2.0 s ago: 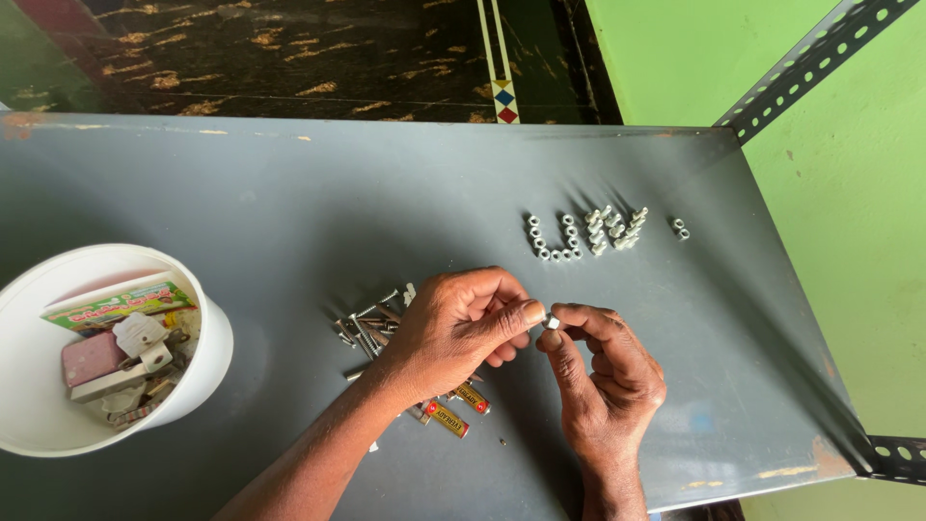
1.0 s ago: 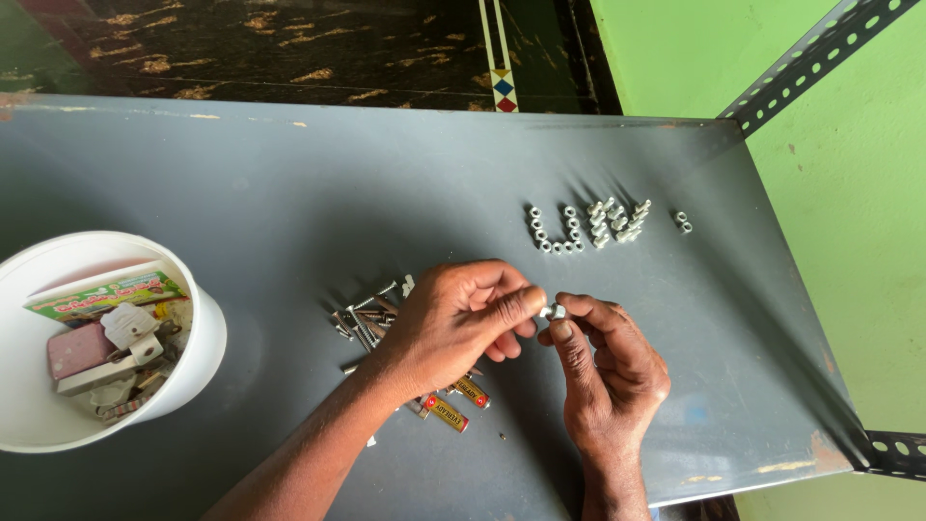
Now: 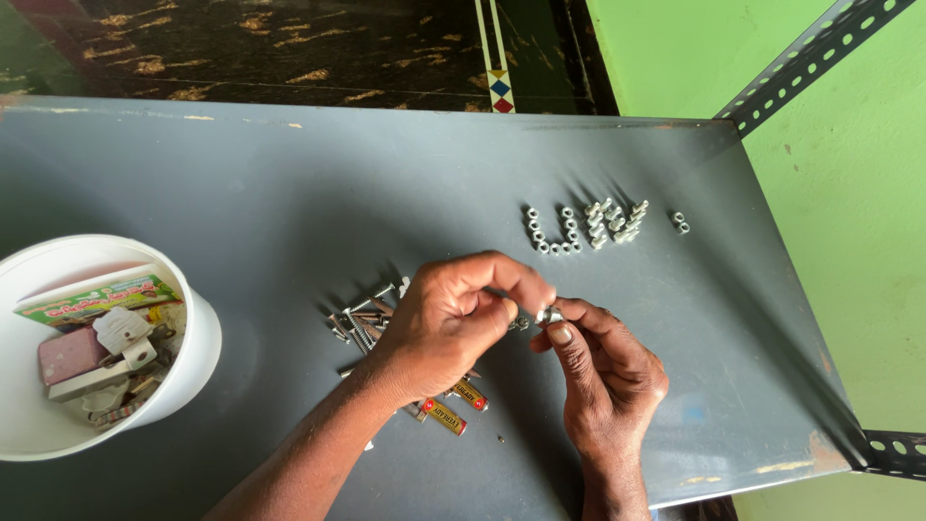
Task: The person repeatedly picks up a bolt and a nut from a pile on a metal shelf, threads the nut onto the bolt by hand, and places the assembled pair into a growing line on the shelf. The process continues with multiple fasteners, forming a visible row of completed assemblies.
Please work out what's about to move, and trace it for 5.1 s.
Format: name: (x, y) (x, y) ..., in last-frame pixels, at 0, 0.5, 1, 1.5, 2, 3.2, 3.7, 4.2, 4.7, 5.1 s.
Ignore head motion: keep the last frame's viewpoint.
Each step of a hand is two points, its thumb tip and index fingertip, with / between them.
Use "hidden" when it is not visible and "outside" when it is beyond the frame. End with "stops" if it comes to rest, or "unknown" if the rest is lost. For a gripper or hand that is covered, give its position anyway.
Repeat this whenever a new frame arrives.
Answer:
left hand: (519, 304)/(535, 302) (538, 304)/(534, 309) (538, 323)/(541, 302) (546, 337)/(557, 310) (551, 307)/(538, 325) (555, 317)/(545, 327) (544, 333)/(552, 313) (547, 321)/(551, 309) (545, 304)/(545, 311) (546, 316)/(547, 305)
right hand: (556, 327)/(556, 306) (551, 328)/(557, 302) (555, 325)/(553, 309) (575, 318)/(553, 333) (573, 317)/(554, 335) (575, 318)/(557, 339) (577, 318)/(557, 334) (589, 322)/(564, 316) (552, 331)/(564, 306) (550, 329)/(562, 305)

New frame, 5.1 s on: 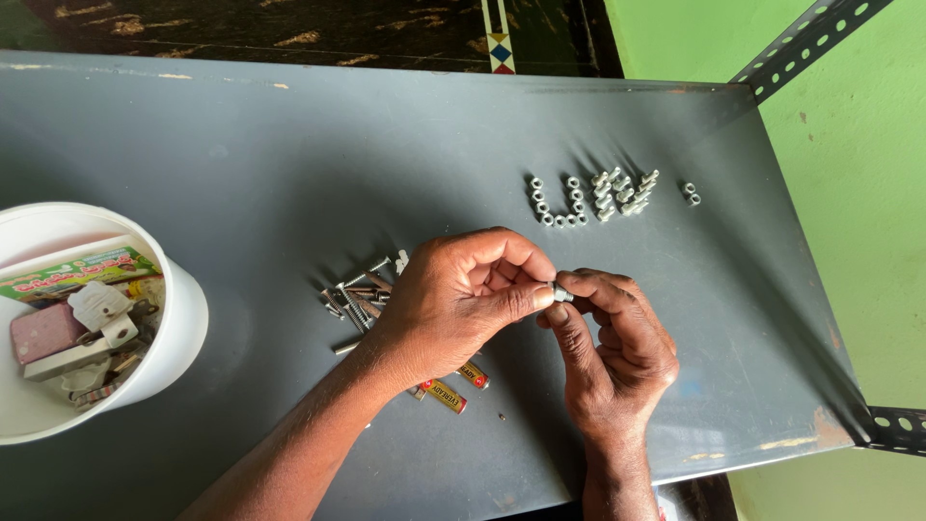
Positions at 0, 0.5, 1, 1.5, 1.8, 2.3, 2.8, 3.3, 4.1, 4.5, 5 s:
silver hex nut: (563, 294) (569, 292) (565, 291) (564, 290) (564, 290) (562, 293) (565, 289) (570, 299) (552, 301) (549, 294) (544, 297)
left hand: (548, 292)/(549, 281) (545, 298)/(552, 286) (548, 280)/(549, 287) (551, 293)/(556, 275) (548, 292)/(559, 270) (551, 283)/(549, 283) (557, 291)/(554, 279) (557, 302)/(556, 286) (524, 318)/(505, 291) (522, 308)/(509, 294) (520, 297)/(512, 296)
right hand: (552, 306)/(565, 281) (560, 303)/(567, 278) (560, 304)/(572, 278) (564, 300)/(564, 284) (572, 297)/(564, 286) (553, 305)/(569, 281) (567, 299)/(570, 279) (580, 307)/(573, 282) (558, 310)/(559, 283) (554, 306)/(555, 277) (550, 304)/(552, 277)

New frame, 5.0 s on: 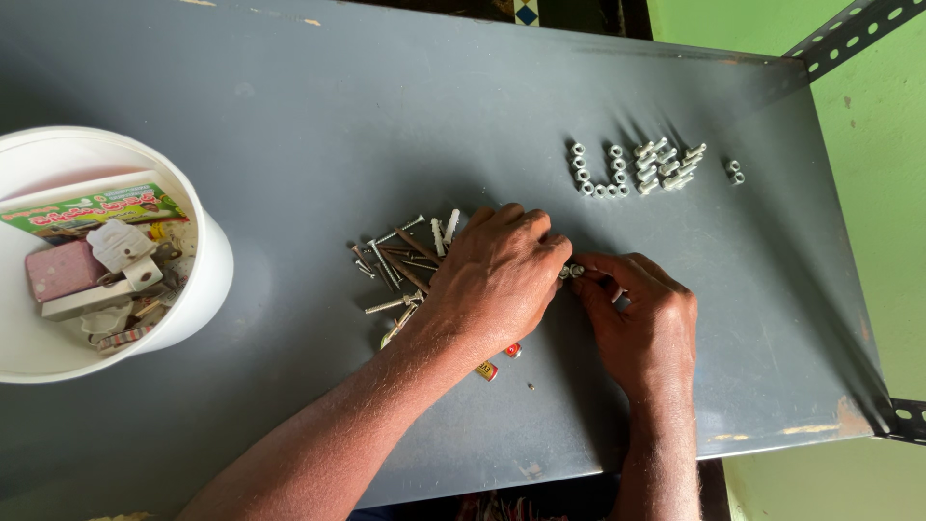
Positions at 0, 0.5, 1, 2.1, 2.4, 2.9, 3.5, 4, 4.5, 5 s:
short silver hex bolt: (697, 151) (697, 151) (697, 151) (680, 261) (634, 302) stops
silver hex nut: (738, 178) (738, 178) (738, 178) (738, 178) (738, 178) (728, 186) (661, 281) stops
short silver hex bolt: (693, 159) (693, 159) (693, 159) (693, 159) (693, 159) (693, 159) (693, 159) (699, 162) (717, 198) (660, 242)
silver hex nut: (734, 165) (734, 165) (734, 165) (734, 165) (734, 165) (734, 165) (734, 165) (724, 167) (720, 208) (673, 248)
left hand: (550, 271)/(542, 269) (552, 287)/(540, 269) (548, 302)/(531, 258) (531, 293)/(525, 258) (533, 296)/(527, 256) (528, 295)/(523, 259) (530, 296)/(527, 254) (531, 298)/(539, 241) stops
right hand: (579, 280)/(584, 252) (580, 286)/(587, 253) (649, 274)/(651, 244) (687, 252)/(679, 245) (667, 303)/(655, 276) (728, 185)/(739, 184) (745, 200)/(738, 185) (695, 178)/(697, 148) (711, 207)/(711, 190) (692, 243)/(684, 216)

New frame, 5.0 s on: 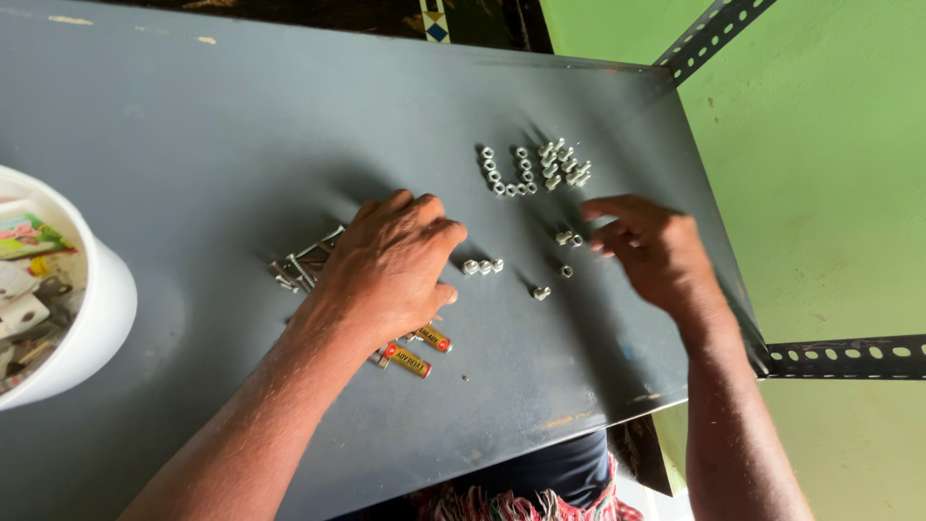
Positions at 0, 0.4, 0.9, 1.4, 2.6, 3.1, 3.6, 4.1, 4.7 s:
silver hex nut: (566, 271) (558, 280) (572, 276) (586, 272) (536, 299) stops
left hand: (447, 295)/(448, 248) (457, 296)/(465, 237) (515, 308)/(518, 266) (546, 288)/(549, 276) (527, 305)/(517, 296) (533, 299)/(525, 297) (534, 295)/(524, 295) (533, 299)/(520, 289) (524, 290)/(524, 285)
right hand: (591, 235)/(582, 211) (562, 290)/(561, 266) (571, 269)/(574, 267) (578, 272)/(584, 265) (516, 312)/(535, 285) (525, 315)/(538, 292) stops

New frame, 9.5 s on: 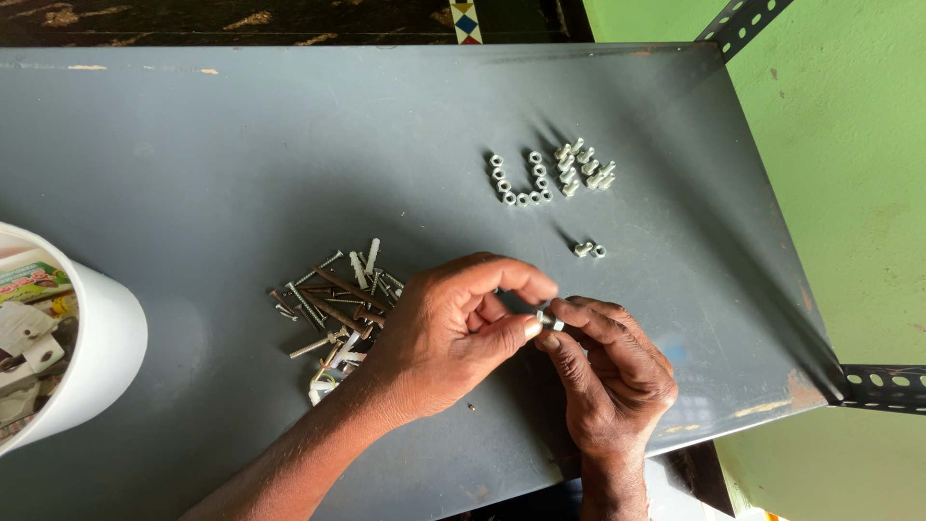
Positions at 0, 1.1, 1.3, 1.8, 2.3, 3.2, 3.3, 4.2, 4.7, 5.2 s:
right hand: (549, 335)/(561, 308) (550, 334)/(565, 308) (548, 335)/(563, 309) (551, 336)/(567, 312) (552, 337)/(569, 313) (567, 330)/(564, 324) (572, 326)/(563, 330) (555, 331)/(568, 311) stops

